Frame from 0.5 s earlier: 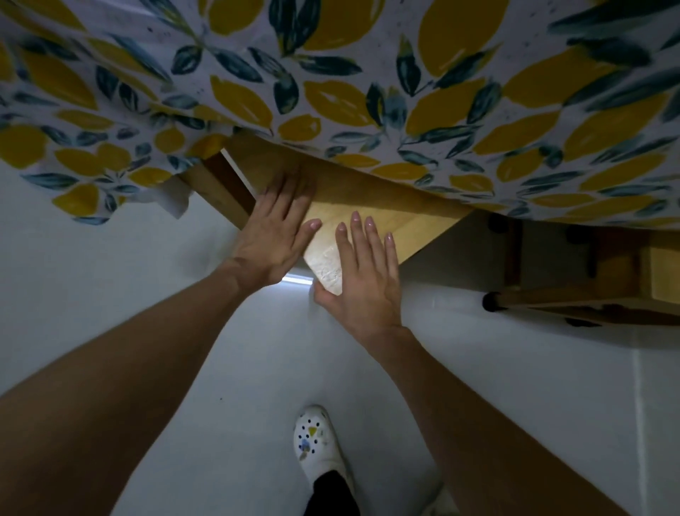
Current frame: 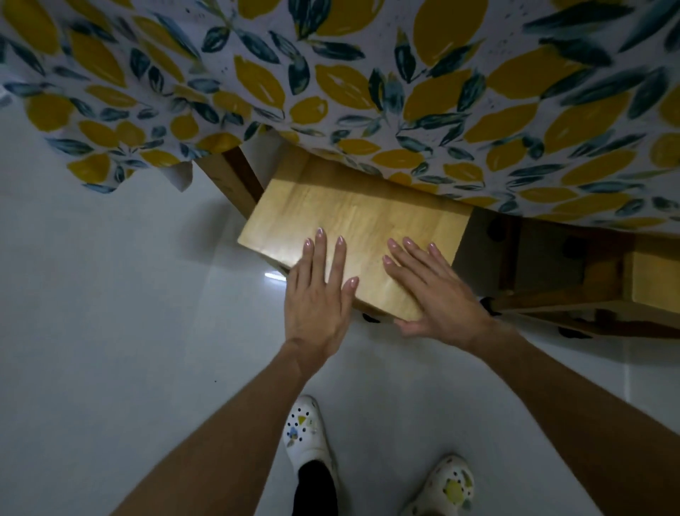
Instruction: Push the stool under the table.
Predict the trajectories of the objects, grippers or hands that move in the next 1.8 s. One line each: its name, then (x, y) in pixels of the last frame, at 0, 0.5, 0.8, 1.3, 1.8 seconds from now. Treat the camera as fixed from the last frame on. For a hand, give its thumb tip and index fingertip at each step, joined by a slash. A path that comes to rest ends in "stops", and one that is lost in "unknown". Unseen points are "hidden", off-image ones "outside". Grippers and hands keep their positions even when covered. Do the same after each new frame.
light wooden stool: (356, 226) (366, 231) (363, 219) (347, 196) (347, 192)
left hand: (350, 277)/(336, 242) (332, 264)/(318, 225) (329, 259)/(314, 220) (317, 220)/(301, 185) (317, 212)/(300, 178)
right hand: (394, 322)/(387, 255) (365, 269)/(411, 229) (358, 256)/(399, 216) (344, 214)/(381, 179) (358, 245)/(397, 210)

